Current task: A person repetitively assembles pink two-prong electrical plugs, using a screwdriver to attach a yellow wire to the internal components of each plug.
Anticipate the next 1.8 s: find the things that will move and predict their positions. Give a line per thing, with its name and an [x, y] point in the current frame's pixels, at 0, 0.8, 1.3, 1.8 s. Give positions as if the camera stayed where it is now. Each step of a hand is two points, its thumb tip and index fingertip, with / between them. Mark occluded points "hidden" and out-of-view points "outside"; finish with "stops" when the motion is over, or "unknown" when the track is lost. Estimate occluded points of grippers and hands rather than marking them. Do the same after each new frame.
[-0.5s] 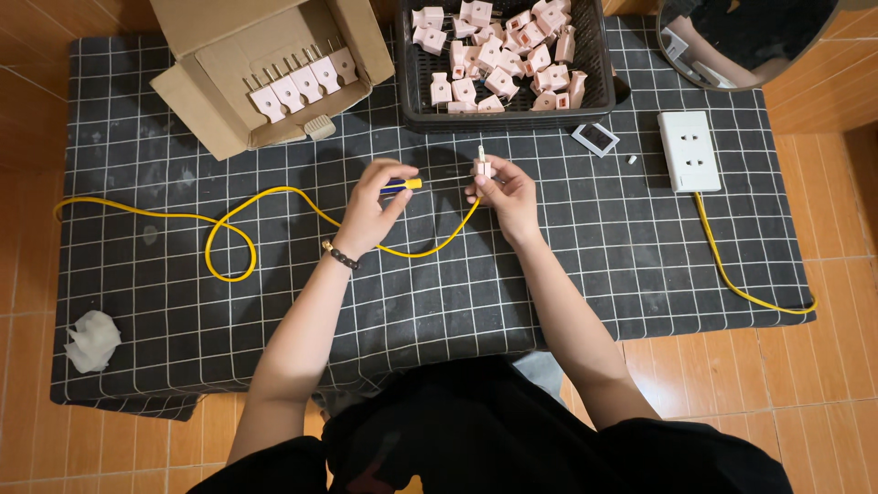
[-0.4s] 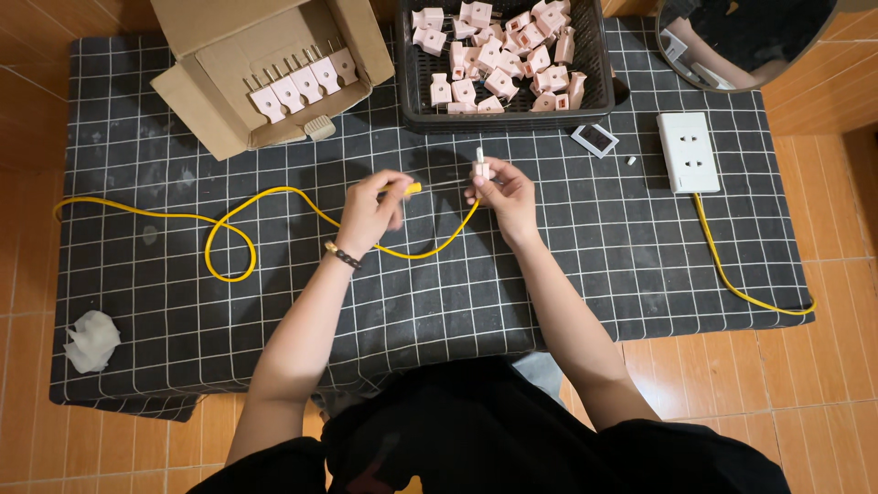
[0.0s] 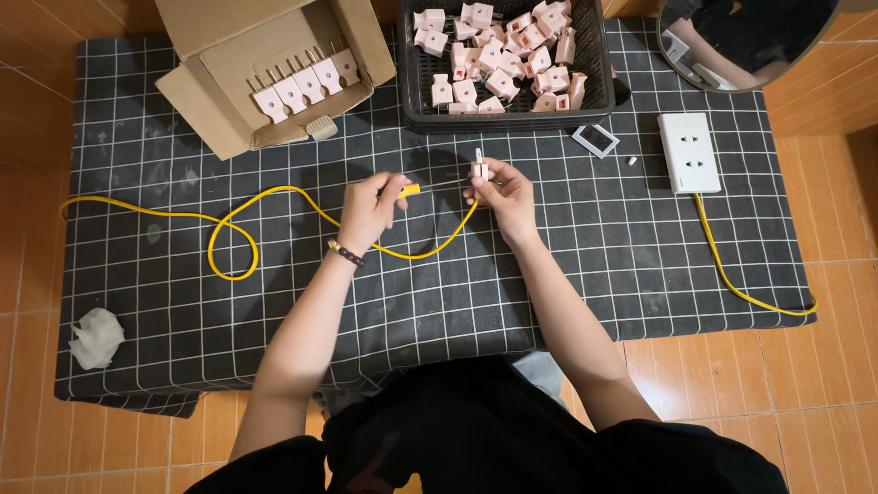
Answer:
left hand: [401, 177]/[410, 183] [417, 193]/[415, 162] [405, 178]/[414, 182] [421, 196]/[420, 170]

